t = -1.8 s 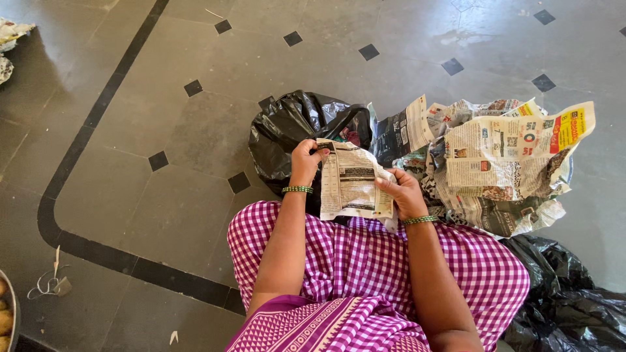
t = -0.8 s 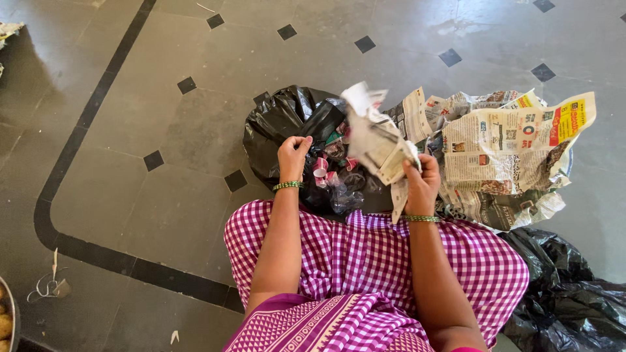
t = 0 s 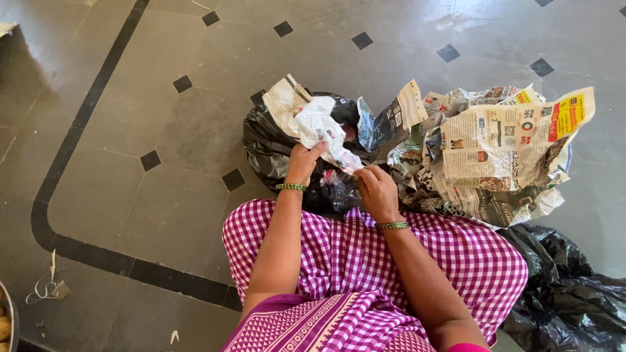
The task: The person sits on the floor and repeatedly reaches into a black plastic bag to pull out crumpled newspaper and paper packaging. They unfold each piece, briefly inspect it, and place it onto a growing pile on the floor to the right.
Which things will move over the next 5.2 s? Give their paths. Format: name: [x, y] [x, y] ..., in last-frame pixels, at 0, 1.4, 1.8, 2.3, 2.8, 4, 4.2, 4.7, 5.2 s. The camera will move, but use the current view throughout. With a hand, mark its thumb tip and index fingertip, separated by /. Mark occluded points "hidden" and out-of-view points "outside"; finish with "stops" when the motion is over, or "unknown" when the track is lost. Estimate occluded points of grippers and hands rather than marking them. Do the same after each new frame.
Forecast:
torn newspaper piece: [313, 122] [356, 149] [355, 173] [362, 169] [365, 171] [347, 119] [332, 136] [331, 130] [357, 148]
left hand: [325, 145]/[327, 140] [339, 161]/[334, 162] [325, 144]/[334, 147] [336, 155]/[336, 157] [333, 162]/[319, 158] [320, 140]/[321, 144] [327, 142]/[330, 148] [323, 143]/[325, 140] [333, 156]/[334, 154]
right hand: [358, 177]/[357, 171] [369, 165]/[370, 160] [380, 166]/[380, 162] [398, 161]/[387, 163] [398, 162]/[395, 163] [366, 170]/[355, 154] [350, 181]/[339, 168] [369, 168]/[368, 164] [391, 157]/[394, 156]

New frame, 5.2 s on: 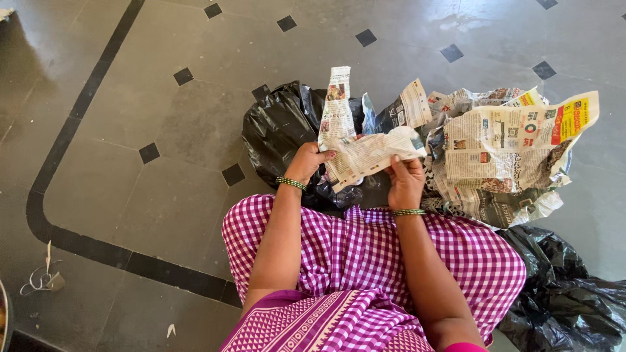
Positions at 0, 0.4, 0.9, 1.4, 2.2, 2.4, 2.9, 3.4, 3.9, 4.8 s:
torn newspaper piece: [360, 147] [360, 147] [346, 140] [326, 134] [334, 145] [341, 148] [371, 147] [413, 119] [412, 124] [414, 125]
black plastic bag filled with waste: [293, 139] [293, 139] [293, 139] [293, 139] [293, 139] [293, 139] [303, 140] [306, 143] stops
left hand: [335, 154]/[336, 152] [335, 154]/[336, 152] [342, 157]/[347, 157] [325, 148]/[325, 139] [331, 158]/[334, 149] [335, 167]/[337, 159] [335, 165]/[335, 152] [319, 150]/[319, 138] [321, 151]/[321, 138] [314, 145]/[313, 132]
right hand: [394, 157]/[397, 156] [400, 157]/[407, 152] [356, 174]/[351, 158] [361, 174]/[361, 156] [360, 171]/[360, 154] [359, 170]/[361, 150] [375, 163]/[381, 152] [407, 147]/[413, 137] [407, 144]/[412, 131] [410, 146]/[416, 132]

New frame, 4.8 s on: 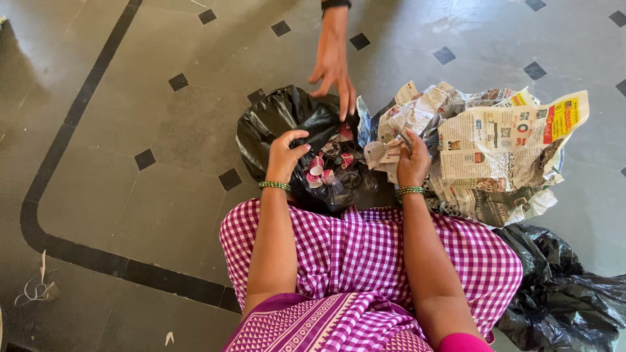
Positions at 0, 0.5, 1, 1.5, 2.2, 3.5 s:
torn newspaper piece: [406, 125] [387, 128] [381, 130] stops
black plastic bag filled with waste: [299, 147] [294, 143] [268, 130] [271, 130] [265, 128] [265, 128]
left hand: [308, 148]/[307, 135] [254, 134]/[259, 124] [232, 161]/[229, 152] [235, 159]/[235, 145] [280, 140]/[282, 126] [341, 171]/[346, 163]
right hand: [403, 146]/[408, 132] [385, 147]/[385, 134] [342, 181]/[339, 158] [372, 162]/[376, 144] [418, 168]/[419, 160] [395, 196]/[393, 189]

